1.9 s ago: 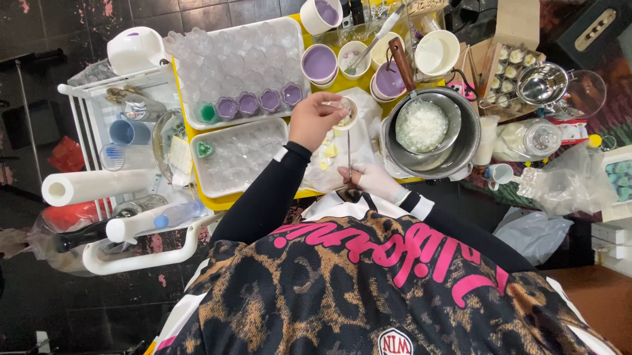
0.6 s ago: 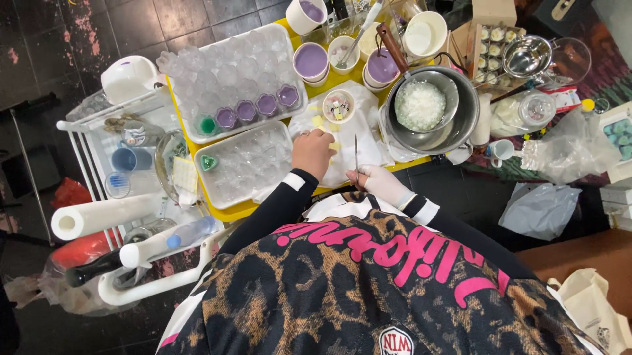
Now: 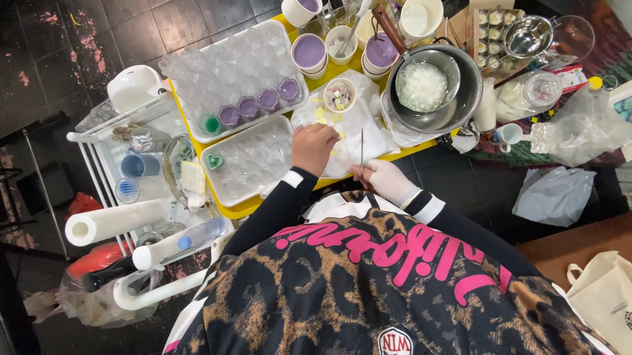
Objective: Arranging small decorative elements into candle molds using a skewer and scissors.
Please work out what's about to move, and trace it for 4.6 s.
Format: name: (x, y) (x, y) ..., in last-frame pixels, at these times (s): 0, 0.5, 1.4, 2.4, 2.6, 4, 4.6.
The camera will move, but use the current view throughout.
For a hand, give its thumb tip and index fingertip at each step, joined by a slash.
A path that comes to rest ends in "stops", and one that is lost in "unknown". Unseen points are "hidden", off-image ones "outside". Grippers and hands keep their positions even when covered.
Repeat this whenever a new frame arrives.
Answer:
metal scissors: (361, 160) (347, 149) (342, 169) stops
small pale yellow decorative piece: hidden (328, 160) (321, 137) (329, 144) (328, 144) (324, 142) (322, 135)
left hand: (337, 139)/(335, 138) (322, 173)/(328, 165) (309, 138)/(312, 142) (321, 145)/(323, 148) (320, 145)/(322, 148) (325, 145)/(309, 133) (327, 143)/(319, 129)
right hand: (353, 168)/(357, 180) (338, 160)/(337, 164) (335, 184)/(340, 187) (331, 184)/(339, 187) (331, 184)/(339, 187) (334, 183)/(342, 187) (341, 185)/(344, 189)

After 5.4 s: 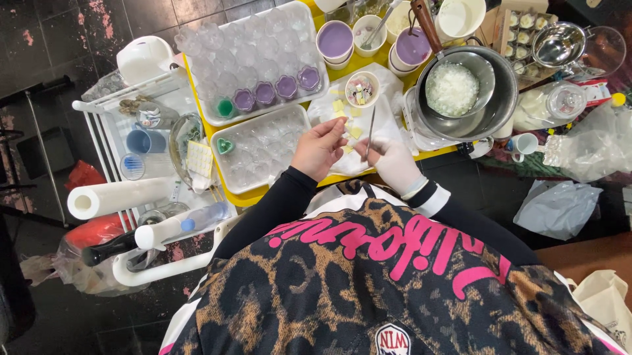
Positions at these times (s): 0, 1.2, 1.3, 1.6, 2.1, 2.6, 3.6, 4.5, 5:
metal scissors: (369, 138) (359, 160) (359, 159) (357, 161) (357, 161) (357, 162) (358, 160) (360, 150) (363, 144)
left hand: (338, 125)/(345, 120) (334, 132)/(337, 137) (334, 131)/(337, 137) (338, 132)/(339, 139) (339, 133)/(340, 140) (341, 135)/(341, 141) (342, 132)/(339, 139) (351, 133)/(362, 117) (353, 129)/(358, 116)
right hand: (358, 148)/(357, 149) (354, 175)/(358, 180) (355, 177)/(359, 181) (351, 176)/(355, 181) (352, 177)/(356, 181) (351, 178)/(355, 182) (351, 175)/(357, 183) (353, 166)/(361, 173) (357, 159)/(364, 167)

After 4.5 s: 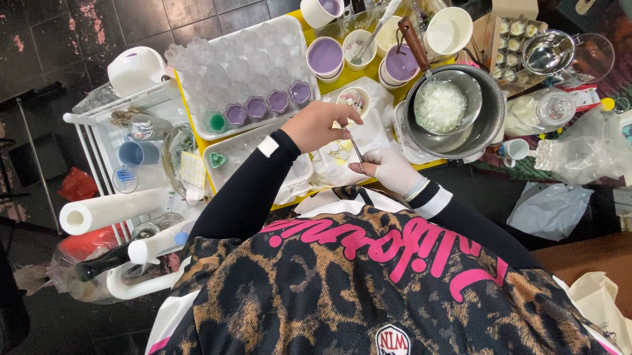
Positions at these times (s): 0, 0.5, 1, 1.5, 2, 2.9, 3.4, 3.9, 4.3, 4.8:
metal scissors: (358, 153) (361, 147) (362, 140) (364, 142) (362, 144) (357, 161) stops
left hand: (350, 136)/(359, 120) (351, 132)/(356, 119) (357, 116)/(357, 109) (353, 104)/(347, 97) (327, 127)/(338, 101) (329, 139)/(326, 117) (334, 144)/(322, 103) (333, 149)/(319, 97) stops
right hand: (351, 168)/(360, 175) (355, 161)/(362, 169) (356, 152)/(363, 164) (358, 154)/(361, 164) (356, 158)/(366, 170) (352, 177)/(359, 183) stops

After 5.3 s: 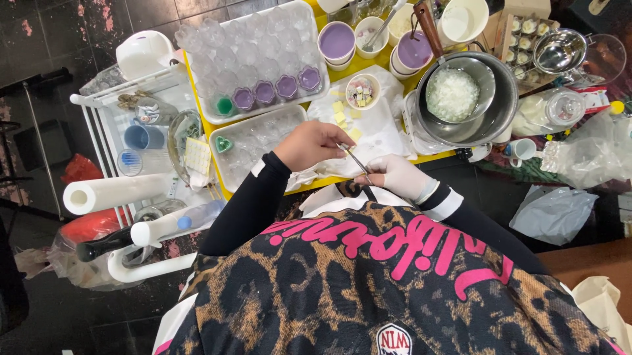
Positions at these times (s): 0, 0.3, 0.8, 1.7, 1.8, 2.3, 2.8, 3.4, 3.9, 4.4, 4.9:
metal scissors: (359, 164) (358, 163) (360, 161) (371, 156) (370, 157) (364, 158) (345, 146) (336, 149) (336, 161) stops
small pale yellow decorative piece: hidden hidden hidden hidden hidden hidden (325, 162) (320, 160) (319, 128) stops
left hand: (342, 156)/(351, 141) (342, 158)/(350, 149) (342, 152)/(352, 142) (350, 97)/(343, 97) (346, 113)/(338, 114) (338, 139)/(333, 132) (314, 166)/(322, 162) (317, 165)/(313, 164) (309, 129)/(311, 134) (315, 132)/(315, 138) (315, 134)/(315, 140)
right hand: (359, 181)/(359, 184) (364, 183)/(369, 187) (368, 179)/(381, 185) (367, 170)/(363, 175) (365, 170)/(361, 173) (358, 172)/(360, 178) (338, 157)/(336, 169) (328, 161)/(331, 163) (330, 179)/(338, 182) stops

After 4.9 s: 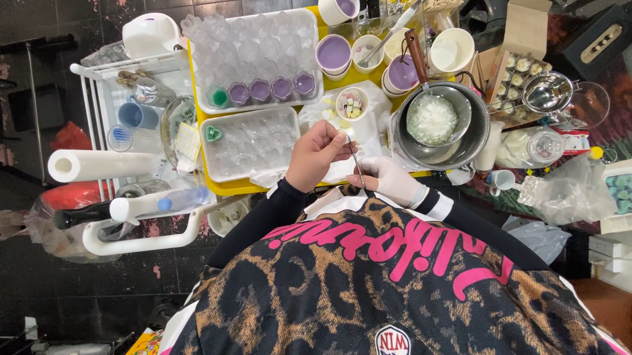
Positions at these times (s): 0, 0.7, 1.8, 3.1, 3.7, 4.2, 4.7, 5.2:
metal scissors: (357, 163) (357, 163) (354, 161) (355, 147) (355, 148) (350, 164) stops
small pale yellow decorative piece: (348, 134) (348, 134) (343, 134) (342, 149) (328, 157) (336, 133) (342, 135) (344, 134)
left hand: (341, 135)/(339, 141) (340, 136)/(338, 141) (345, 139)/(335, 123) (334, 152)/(340, 148) (327, 160)/(328, 164) (332, 136)/(334, 141) (341, 139)/(341, 143) (342, 140)/(343, 140)
right hand: (350, 179)/(354, 185) (349, 179)/(352, 185) (349, 177)/(355, 186) (345, 156)/(345, 158) (342, 158)/(344, 165) (342, 180)/(348, 185) stops

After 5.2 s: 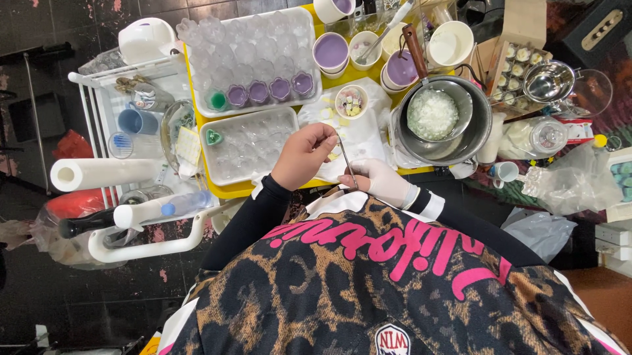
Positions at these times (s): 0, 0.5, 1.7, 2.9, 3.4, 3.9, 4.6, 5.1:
metal scissors: (349, 164) (349, 159) (355, 134) (370, 149) (483, 132) (467, 131) (431, 135) (376, 151)
small pale yellow decorative piece: (337, 135) (339, 131) (349, 109) hidden hidden hidden hidden hidden
left hand: (335, 141)/(336, 141) (337, 137)/(338, 135) (349, 110)/(348, 115) (364, 97)/(368, 95) (350, 72)/(359, 81) (341, 72)/(351, 81) (343, 103)/(337, 105) (324, 128)/(333, 116)
right hand: (341, 179)/(346, 185) (342, 174)/(348, 183) (348, 144)/(356, 156) (360, 165)/(360, 178) (472, 148)/(457, 168) (449, 150)/(441, 170) (415, 156)/(408, 168) (369, 170)/(371, 187)

